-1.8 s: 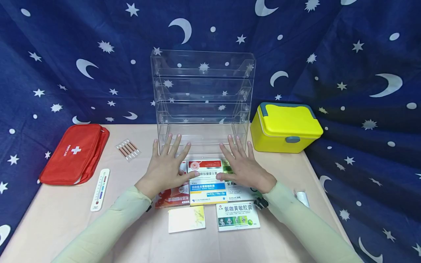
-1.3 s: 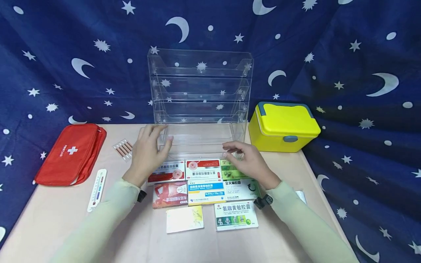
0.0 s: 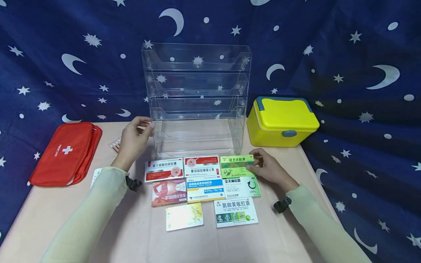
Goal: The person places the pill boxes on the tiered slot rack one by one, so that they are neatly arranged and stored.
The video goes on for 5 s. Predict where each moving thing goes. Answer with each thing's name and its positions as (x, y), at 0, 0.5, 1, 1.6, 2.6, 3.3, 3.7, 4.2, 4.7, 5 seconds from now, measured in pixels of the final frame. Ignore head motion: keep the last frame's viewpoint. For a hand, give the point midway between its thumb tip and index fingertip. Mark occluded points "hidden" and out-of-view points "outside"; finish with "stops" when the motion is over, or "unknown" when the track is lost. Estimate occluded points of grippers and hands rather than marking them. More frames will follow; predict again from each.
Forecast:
lime green medicine box: (237, 166) (239, 164) (239, 165) (228, 142) (184, 73) (181, 46) (181, 45) (174, 48) (170, 54) (170, 54)
right hand: (253, 161) (258, 160) (256, 162) (250, 137) (209, 63) (202, 33) (202, 34) (192, 35) (188, 41) (189, 44)

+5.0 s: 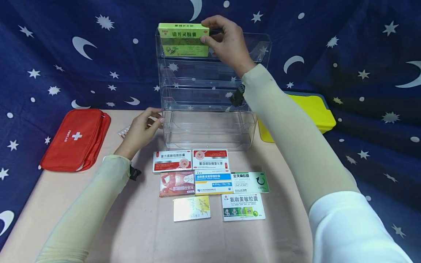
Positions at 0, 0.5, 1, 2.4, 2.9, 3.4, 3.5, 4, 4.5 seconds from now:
white and green medicine box with a circular arrow: (250, 183) (250, 183) (250, 183) (251, 182) (251, 174) (253, 176) (253, 177) (253, 174) (250, 117)
right hand: (205, 29) (209, 31) (236, 105) (267, 179) (269, 171) (272, 176) (272, 176) (273, 170) (272, 112)

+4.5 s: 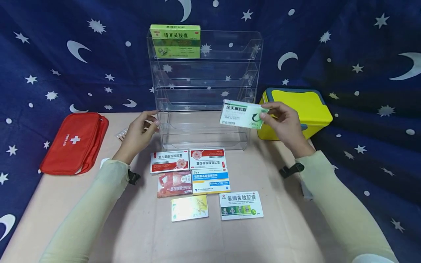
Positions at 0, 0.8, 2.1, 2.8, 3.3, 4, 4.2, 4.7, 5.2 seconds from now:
white and green medicine box with a circular arrow: (243, 115) (236, 26) (229, 40) stops
white medicine box with a row of green pictures: (241, 206) (241, 206) (241, 206) (241, 206) (241, 206) (240, 205) (240, 205) (237, 200) (236, 198)
right hand: (266, 109) (263, 12) (252, 26) (264, 34) (260, 147) (259, 199) (259, 199) (257, 194) (259, 195)

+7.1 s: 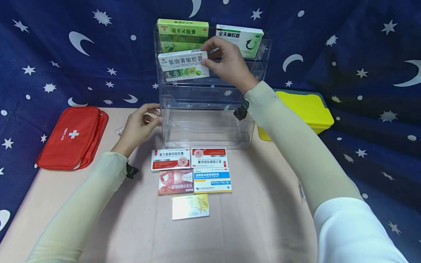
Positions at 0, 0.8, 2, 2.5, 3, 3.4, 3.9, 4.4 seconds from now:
right hand: (204, 54) (205, 61) (231, 142) (228, 179) (231, 184) stops

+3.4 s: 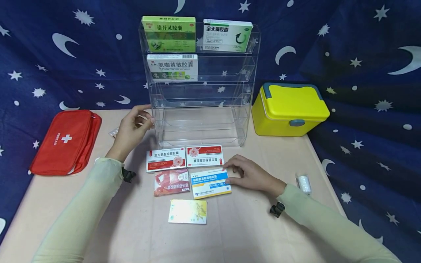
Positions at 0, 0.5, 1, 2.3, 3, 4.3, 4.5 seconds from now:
white, blue and orange medicine box: (210, 183) (211, 184) (211, 185) (223, 119) (226, 47) (227, 64) (227, 64)
right hand: (228, 177) (230, 181) (228, 180) (247, 121) (251, 39) (245, 75) (219, 137)

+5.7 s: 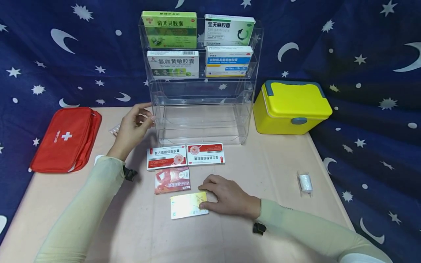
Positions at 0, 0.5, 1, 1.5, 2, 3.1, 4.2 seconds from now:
small white and yellow medicine box: (189, 205) (192, 201) (191, 196) (184, 121) (173, 77) (173, 94) (173, 95)
right hand: (202, 201) (205, 195) (205, 190) (204, 117) (191, 72) (187, 89) (216, 158)

